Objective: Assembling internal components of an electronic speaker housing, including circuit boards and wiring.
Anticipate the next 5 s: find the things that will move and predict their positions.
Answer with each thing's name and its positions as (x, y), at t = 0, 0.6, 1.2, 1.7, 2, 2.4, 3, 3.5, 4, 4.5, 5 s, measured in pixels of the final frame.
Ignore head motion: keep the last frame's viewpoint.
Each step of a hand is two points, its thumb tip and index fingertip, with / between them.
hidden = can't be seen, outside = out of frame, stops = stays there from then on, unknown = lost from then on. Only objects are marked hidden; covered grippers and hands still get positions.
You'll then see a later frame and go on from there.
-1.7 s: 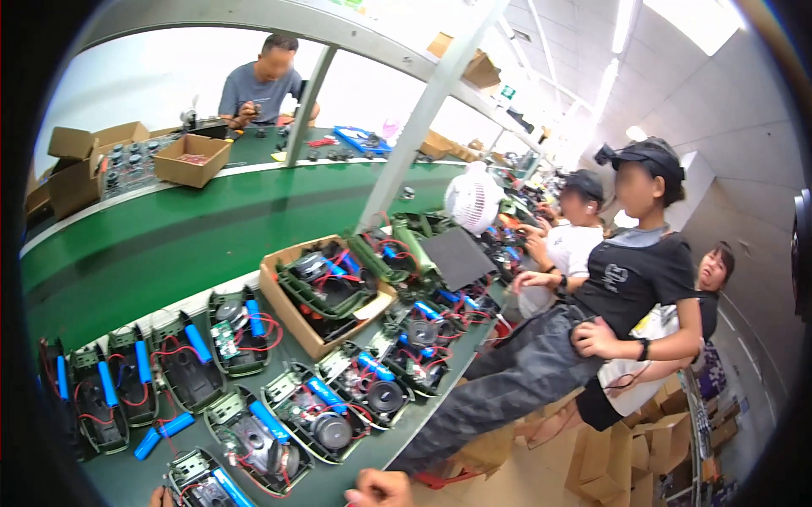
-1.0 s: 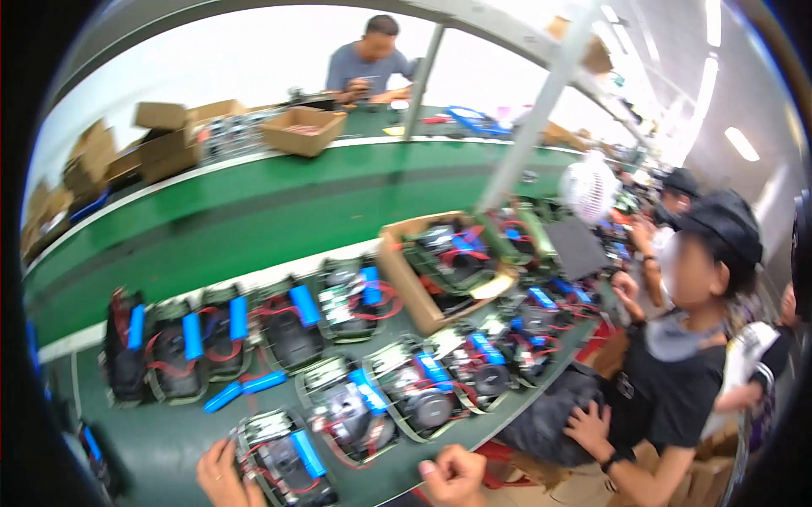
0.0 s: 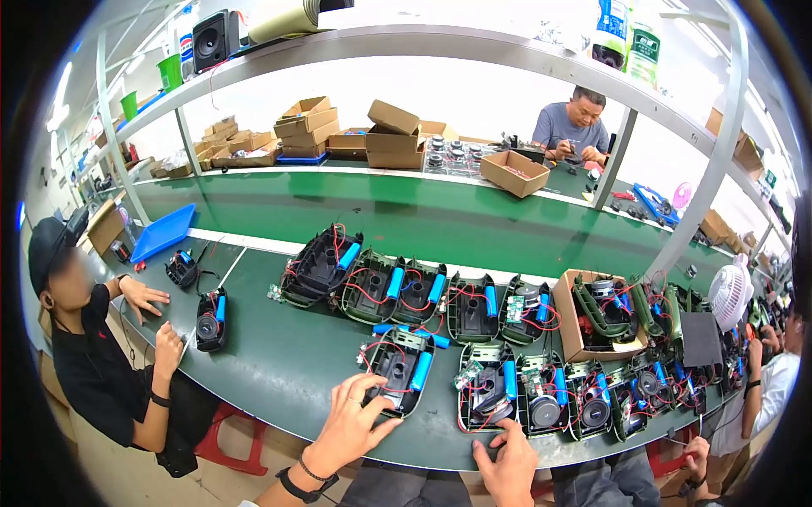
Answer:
green speaker housing with blue battery and driver: (487, 388) (476, 434) stops
green circuit board with red wires: (467, 375) (451, 434) (445, 431) (428, 431) (424, 428) (437, 421) (448, 406) (458, 390) (444, 393) (447, 395) (440, 394)
round metal speaker driver: (496, 411) (486, 455) (490, 455) (489, 457) (489, 458) (492, 457) (567, 426) (507, 460) (490, 459) (484, 452) (484, 451)
left hand: (400, 425)/(390, 413) (444, 449)/(468, 409) (447, 439)/(448, 424) (434, 441)/(436, 428) (437, 437)/(439, 419) (448, 431)/(447, 411) (456, 423)/(462, 390) (457, 406)/(468, 374) (440, 404)/(449, 368) (442, 398)/(459, 387) (443, 400)/(456, 395)
right hand: (479, 443)/(500, 422) (467, 486)/(497, 470) (473, 486)/(496, 473) (471, 484)/(494, 472) (487, 479)/(512, 461) (485, 475)/(511, 451) (556, 442)/(584, 418) (495, 471)/(526, 447) (485, 475)/(509, 451) (469, 473)/(491, 449) (504, 401)/(514, 373)

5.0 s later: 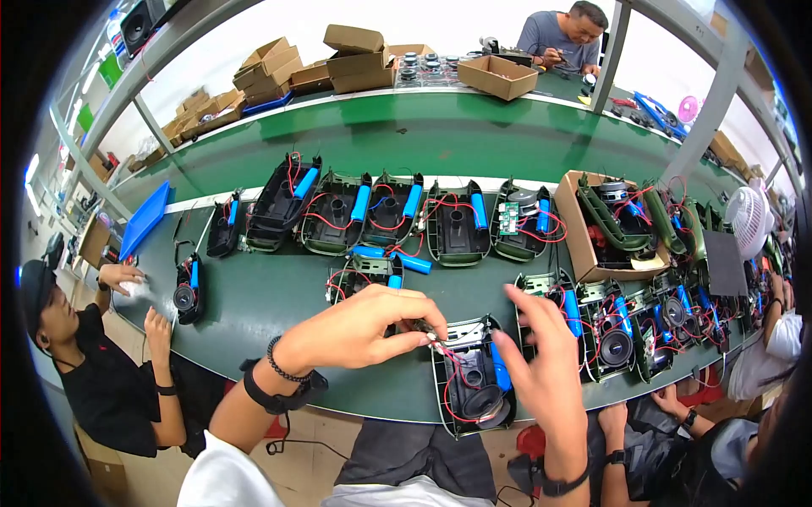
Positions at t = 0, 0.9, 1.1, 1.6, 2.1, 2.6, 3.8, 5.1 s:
green circuit board with red wires: (426, 333) (500, 314) (500, 315) (491, 313) (479, 315) (484, 313) (482, 321) (491, 320)
left hand: (426, 342)/(443, 335) (491, 318)/(502, 288) (475, 332)/(488, 300) (478, 339)/(481, 303) (473, 318)/(493, 291) (476, 315)/(479, 302) (471, 329)/(474, 310) (466, 316)/(460, 311)
right hand: (506, 338)/(515, 302) (491, 332)/(506, 295) (507, 320)/(516, 305) (511, 323)/(514, 303) (499, 325)/(503, 303) (505, 333)/(501, 308) (521, 328)/(518, 313) (518, 319)/(514, 309)

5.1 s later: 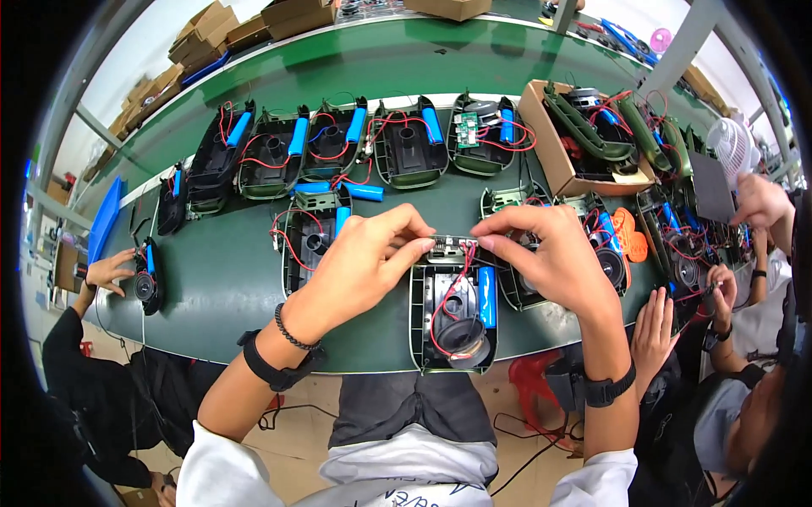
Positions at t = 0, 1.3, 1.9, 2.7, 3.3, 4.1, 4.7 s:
green speaker housing with blue battery and driver: (454, 307) (454, 307) (454, 307) (457, 307) (449, 306) (448, 300) (451, 275)
green circuit board with red wires: (454, 243) (450, 248) (448, 246) (471, 223) stops
left hand: (427, 244)/(421, 239) (433, 242)/(427, 222) (436, 245)/(437, 234) (445, 318)/(456, 291) (433, 335)/(423, 273) (423, 307)/(423, 250) (432, 284)/(428, 229)
right hand: (489, 240)/(482, 230) (496, 251)/(484, 242) (502, 263)/(478, 243) (481, 367)/(499, 342) (485, 364)/(492, 343) (473, 370)/(493, 342) (585, 355)/(598, 345)

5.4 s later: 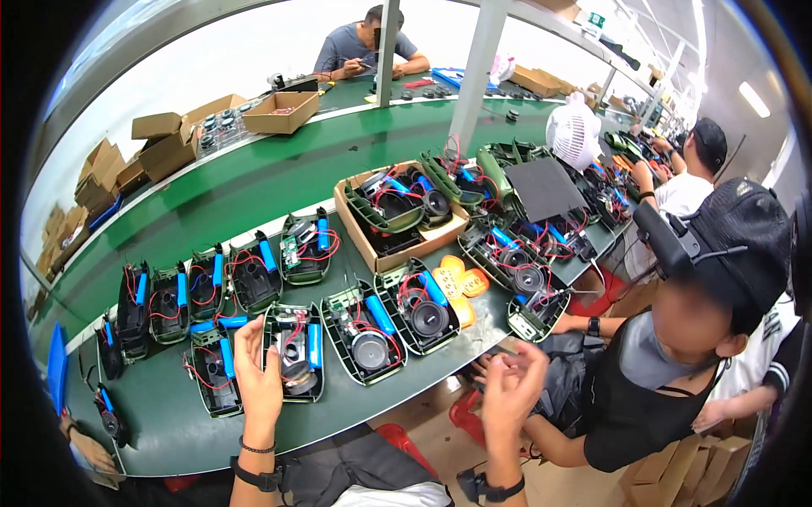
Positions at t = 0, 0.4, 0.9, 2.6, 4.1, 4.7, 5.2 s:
green speaker housing with blue battery and driver: (538, 314) (538, 314) (512, 324) (504, 320) stops
green circuit board with red wires: hidden hidden hidden (496, 334) (506, 332) (497, 335) (510, 346)
left hand: (271, 353)/(259, 323) (470, 393)/(474, 367) (492, 372)/(496, 332) (499, 306)/(496, 296) (491, 317)/(493, 307) (490, 316)/(494, 307) (479, 331)/(486, 303)
right hand: (492, 363)/(517, 346) (512, 353)/(535, 336) (548, 346)/(562, 318) (505, 350)/(511, 341) (515, 350)/(522, 343) (509, 351)/(512, 344) (510, 355)/(515, 348)

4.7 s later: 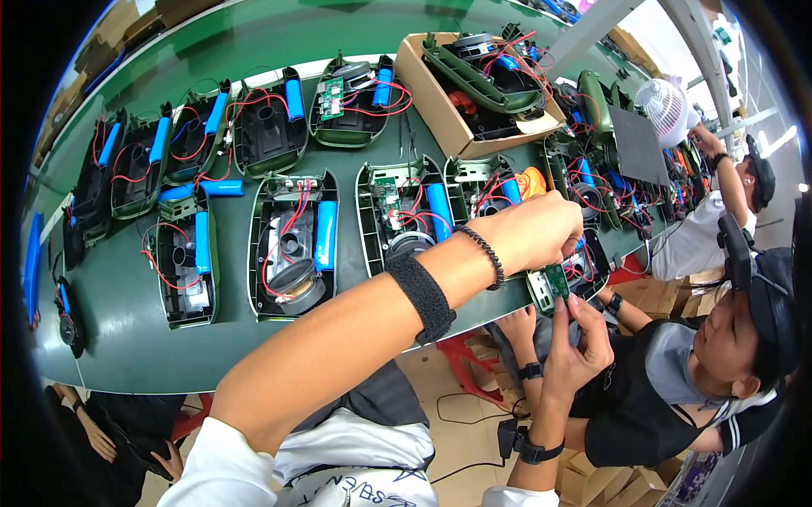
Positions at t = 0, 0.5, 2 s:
green circuit board with red wires: (556, 281) (564, 299) (564, 278)
left hand: (555, 255)/(562, 247) (555, 275)/(575, 243) (544, 312)/(541, 241)

